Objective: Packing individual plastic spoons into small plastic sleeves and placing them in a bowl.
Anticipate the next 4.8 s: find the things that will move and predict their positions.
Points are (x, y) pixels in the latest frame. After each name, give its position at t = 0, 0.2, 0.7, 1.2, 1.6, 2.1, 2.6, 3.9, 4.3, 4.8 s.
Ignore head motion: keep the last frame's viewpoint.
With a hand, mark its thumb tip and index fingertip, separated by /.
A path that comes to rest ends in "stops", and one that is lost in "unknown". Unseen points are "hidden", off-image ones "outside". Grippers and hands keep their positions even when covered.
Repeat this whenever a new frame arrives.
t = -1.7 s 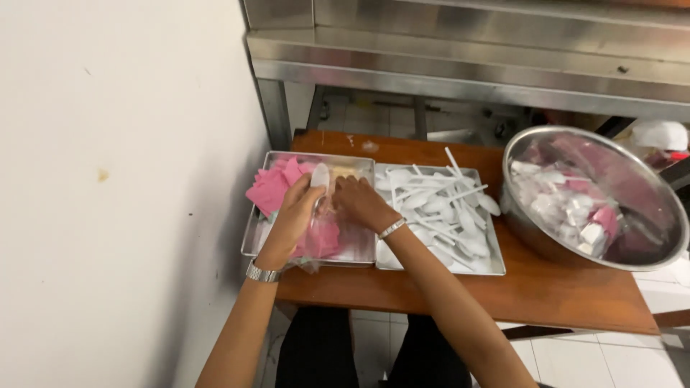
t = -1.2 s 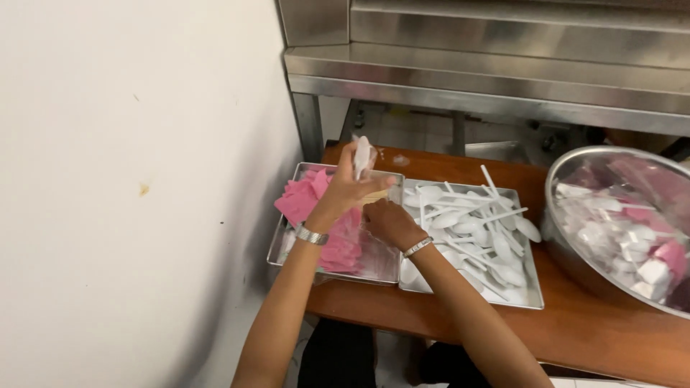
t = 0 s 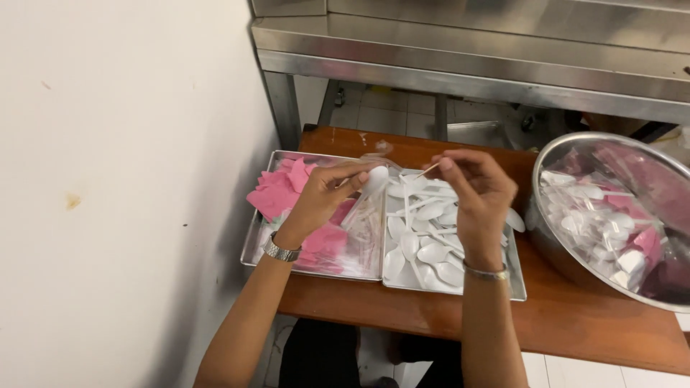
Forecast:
clear sleeve with white spoon and pink napkin: (367, 194) (380, 207) (387, 210) (418, 191) (424, 191) (685, 206) hidden hidden hidden hidden
clear plastic sleeve with pink napkin: hidden hidden hidden hidden hidden (329, 230) (325, 235) (261, 194) (291, 204) (297, 198)
white plastic spoon: hidden hidden hidden hidden hidden hidden hidden (451, 243) (467, 238) (503, 238)
left hand: (376, 177)/(382, 163) (394, 182)/(403, 166) (403, 178)/(413, 166) (416, 203)/(415, 179) (418, 225)/(419, 208) (318, 222)/(320, 214) (333, 257)/(323, 225) (250, 202)/(263, 193) (280, 200)/(288, 206) (307, 203)/(301, 197)
right hand: (436, 163)/(439, 152) (422, 167)/(433, 156) (402, 183)/(396, 179) (445, 163)/(474, 133) (452, 182)/(451, 175) (680, 216)/outside unknown

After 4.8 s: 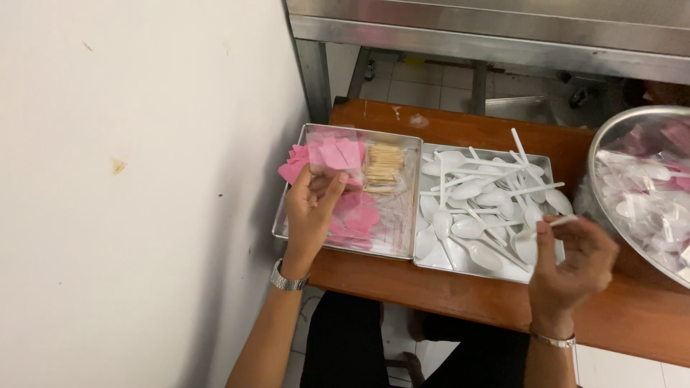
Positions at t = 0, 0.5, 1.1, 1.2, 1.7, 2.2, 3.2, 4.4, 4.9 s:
clear plastic sleeve with pink napkin: (336, 172) (367, 196) (376, 203) (379, 203) (397, 219) (416, 231) (414, 260) (417, 238) (332, 189)
white plastic spoon: (555, 222) (522, 197) (494, 216) (492, 218) (569, 202) (534, 251) (456, 223) (428, 234) (333, 182)
left hand: (346, 178)/(339, 172) (370, 190)/(369, 184) (390, 199)/(384, 199) (392, 201)/(386, 201) (402, 221)/(399, 221) (425, 233)/(420, 231) (437, 244)/(440, 231) (434, 269)/(411, 205) (341, 179)/(336, 160)
right hand: (547, 221)/(571, 220) (532, 231)/(538, 212) (515, 226)/(518, 217) (507, 230)/(511, 220) (528, 227)/(551, 218) (473, 251)/(536, 233) (486, 203)/(487, 174) (451, 210)/(454, 215) (401, 184)/(391, 180)

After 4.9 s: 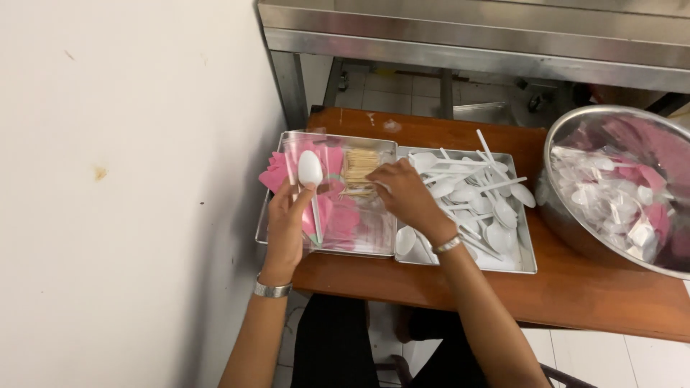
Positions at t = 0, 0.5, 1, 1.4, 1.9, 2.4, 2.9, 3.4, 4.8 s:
clear plastic sleeve with pink napkin: (312, 192) (321, 200) (339, 207) (358, 218) (384, 229) (389, 235) (390, 219) (414, 217) hidden
white plastic spoon: (313, 185) (321, 194) (339, 204) (359, 213) (389, 227) (393, 232) (389, 217) (413, 214) hidden
wooden toothpick: hidden hidden (367, 175) (409, 165) (391, 210) (393, 215) hidden hidden hidden
left hand: (320, 181)/(314, 164) (326, 187)/(326, 175) (350, 201)/(350, 182) (375, 222)/(372, 201) (403, 238)/(402, 214) (406, 239)/(409, 216) (393, 225)/(394, 201) (405, 232)/(406, 205) (347, 232)/(345, 210)
right hand: (377, 186)/(368, 182) (362, 198)/(360, 195) (367, 191)/(365, 189) (419, 159)/(423, 145) (403, 193)/(407, 191) (404, 196)/(405, 201) (417, 206)/(417, 200) (435, 208)/(435, 205) unknown

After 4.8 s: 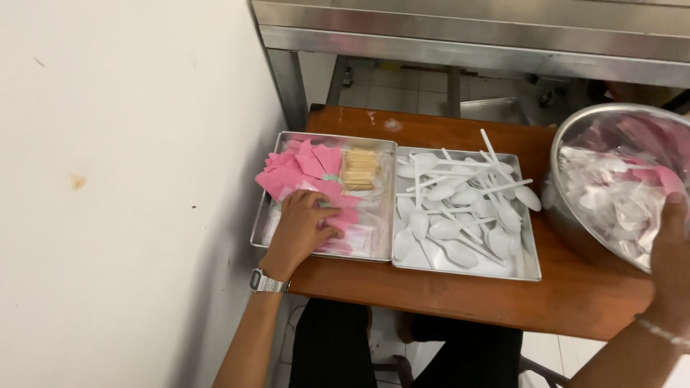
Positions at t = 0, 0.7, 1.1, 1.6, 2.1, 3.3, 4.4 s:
clear plastic sleeve with pink napkin: (332, 213) (333, 194) (347, 211) (373, 241) (388, 256) (372, 270) (309, 243)
white plastic spoon: hidden (447, 231) (504, 202) (524, 227) (509, 225) (384, 257) (316, 234)
left hand: (343, 234)/(341, 212) (317, 188)/(321, 182) (348, 199)/(353, 188) (386, 231)/(384, 224) (398, 244)/(404, 230) (377, 251)/(379, 234) (305, 227)/(308, 216)

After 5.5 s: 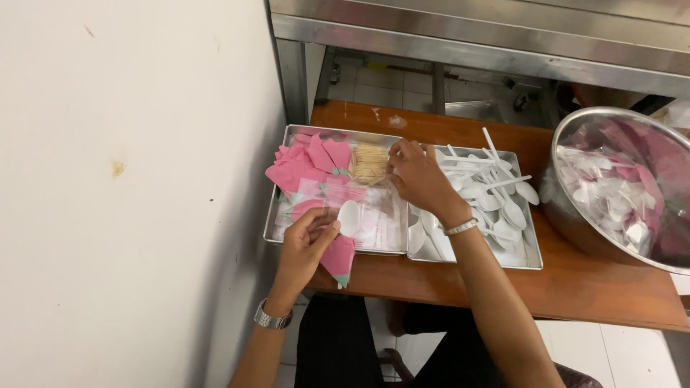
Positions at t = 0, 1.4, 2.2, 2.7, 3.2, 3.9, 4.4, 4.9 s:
clear plastic sleeve with pink napkin: (341, 237) (430, 249) (642, 179) (627, 179) stops
white plastic spoon: (348, 228) (444, 236) (656, 180) (629, 177) stops
clear plastic sleeve with pink napkin: hidden hidden hidden (350, 216) (355, 199) (347, 190) (379, 201) (409, 212)
white plastic spoon: hidden hidden hidden hidden hidden (468, 231) (504, 200) (527, 213)
wooden toothpick: (384, 178) (468, 220) hidden hidden hidden hidden hidden hidden
left hand: (339, 224)/(339, 212) (428, 234)/(426, 219) (396, 215)/(394, 202) (362, 240)/(352, 212) (351, 188)/(347, 196) (349, 180)/(354, 172) (396, 200)/(393, 192) (419, 212)/(419, 208)
right hand: (392, 179)/(394, 176) (480, 232)/(466, 220) (682, 193)/(687, 190) (621, 191)/(640, 178) (510, 205)/(507, 200) (462, 234)/(460, 229) (517, 205)/(535, 185) (569, 211)/(575, 174)

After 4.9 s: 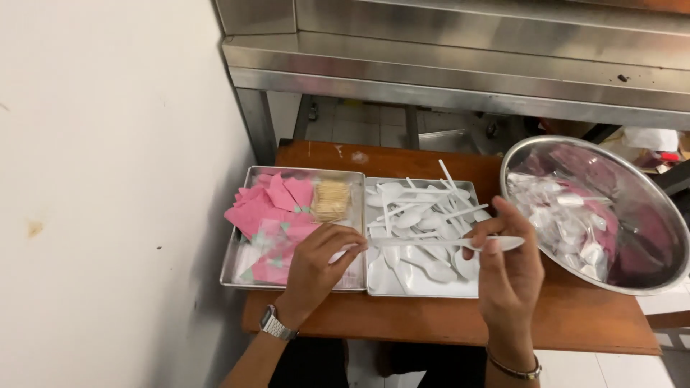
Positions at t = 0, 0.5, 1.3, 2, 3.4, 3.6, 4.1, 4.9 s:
clear plastic sleeve with pink napkin: (354, 246) (368, 250) (378, 252) (379, 257) (294, 241) (296, 242) (296, 247) (299, 249)
white plastic spoon: (458, 242) (474, 258) (424, 242) (399, 243) (292, 221) (293, 221) (295, 226) (298, 226)
left hand: (364, 245)/(363, 241) (380, 248)/(374, 248) (390, 250)/(387, 245) (386, 271)/(375, 255) (300, 224)/(293, 208) (298, 224)/(294, 207) (299, 223)/(296, 209) (308, 226)/(303, 211)
right hand: (494, 239)/(498, 202) (500, 254)/(506, 225) (429, 243)/(440, 209) (418, 227)/(413, 213) (352, 211)/(345, 206) (354, 214)/(350, 213) (340, 220)/(342, 221) (340, 214)/(340, 213)

